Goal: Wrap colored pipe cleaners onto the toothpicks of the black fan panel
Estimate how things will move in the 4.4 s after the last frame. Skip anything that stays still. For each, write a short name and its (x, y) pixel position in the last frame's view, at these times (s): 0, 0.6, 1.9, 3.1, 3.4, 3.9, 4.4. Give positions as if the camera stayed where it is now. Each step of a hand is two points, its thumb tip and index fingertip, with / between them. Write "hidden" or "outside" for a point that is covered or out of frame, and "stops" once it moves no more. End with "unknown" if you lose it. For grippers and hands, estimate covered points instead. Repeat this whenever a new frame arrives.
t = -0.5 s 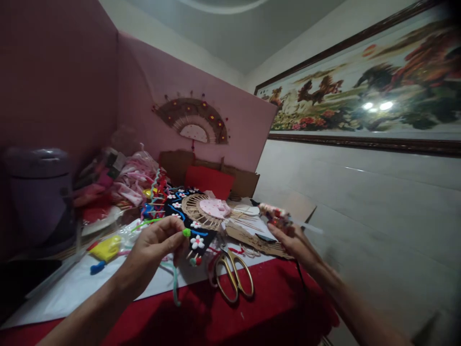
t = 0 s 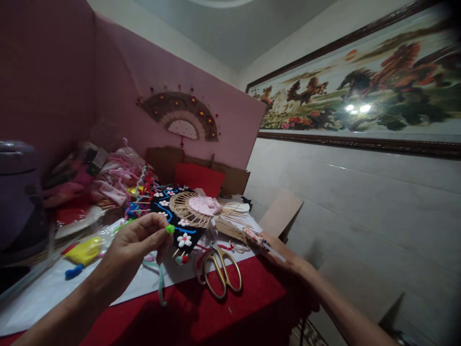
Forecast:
small green pipe cleaner coil: (170, 229) (169, 229) (168, 257) (163, 253) stops
left hand: (172, 232)/(169, 232) (170, 231)/(167, 233) (159, 269)/(166, 266) (160, 260)/(160, 263) (165, 255)/(161, 263) (163, 259)/(159, 267) (162, 261)/(160, 267)
right hand: (257, 242)/(257, 244) (263, 246)/(258, 241) (189, 258)/(185, 245) (185, 250)/(176, 254) stops

